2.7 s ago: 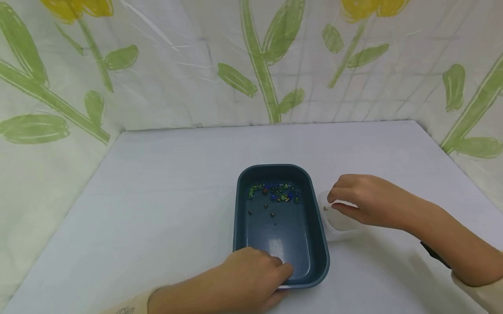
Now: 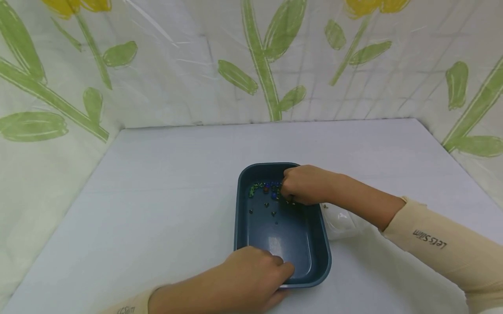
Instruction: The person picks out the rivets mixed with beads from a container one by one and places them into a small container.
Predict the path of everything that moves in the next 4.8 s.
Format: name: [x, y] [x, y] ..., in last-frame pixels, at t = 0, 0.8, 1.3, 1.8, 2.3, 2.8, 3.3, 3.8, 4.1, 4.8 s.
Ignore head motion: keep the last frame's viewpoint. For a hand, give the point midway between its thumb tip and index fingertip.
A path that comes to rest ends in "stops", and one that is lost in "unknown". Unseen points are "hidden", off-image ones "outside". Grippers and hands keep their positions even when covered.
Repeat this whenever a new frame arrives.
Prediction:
right hand: [288, 201] [289, 208] [282, 209] [285, 212] stops

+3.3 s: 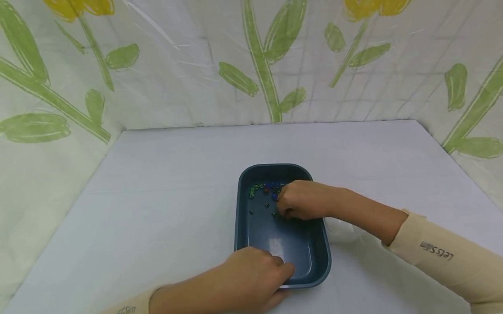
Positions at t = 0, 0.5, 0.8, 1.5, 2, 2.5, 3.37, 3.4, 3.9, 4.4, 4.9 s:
right hand: [282, 218] [282, 218] [282, 216] [284, 215] [284, 216] [285, 214] [291, 215] [291, 215] [295, 216] [301, 217] [302, 215]

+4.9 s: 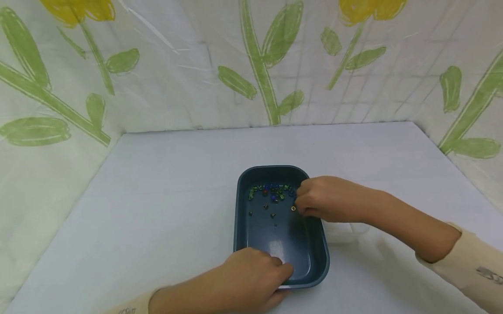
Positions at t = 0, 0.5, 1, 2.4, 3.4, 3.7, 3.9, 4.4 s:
right hand: [301, 216] [311, 214] [318, 213] [336, 212] [333, 215] [331, 214] [327, 210] [307, 209]

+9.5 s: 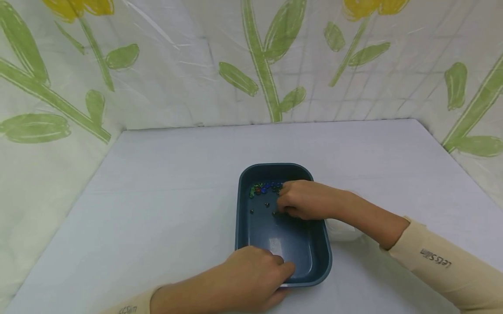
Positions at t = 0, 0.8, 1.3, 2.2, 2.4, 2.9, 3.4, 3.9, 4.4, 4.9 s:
small brass rivet: hidden hidden hidden hidden hidden hidden hidden [321, 200] [328, 204] [333, 208]
right hand: [281, 213] [282, 213] [281, 212] [285, 212] [287, 211] [295, 207] [310, 202] [324, 204] [330, 206] [334, 211]

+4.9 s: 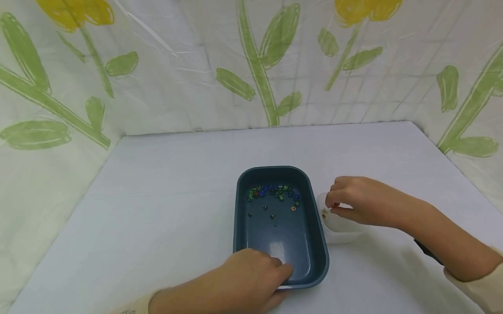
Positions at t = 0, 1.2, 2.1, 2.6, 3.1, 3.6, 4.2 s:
small brass rivet: [329, 209] [340, 219] stops
right hand: [331, 212] [329, 213] [309, 201] [299, 202] [291, 208] stops

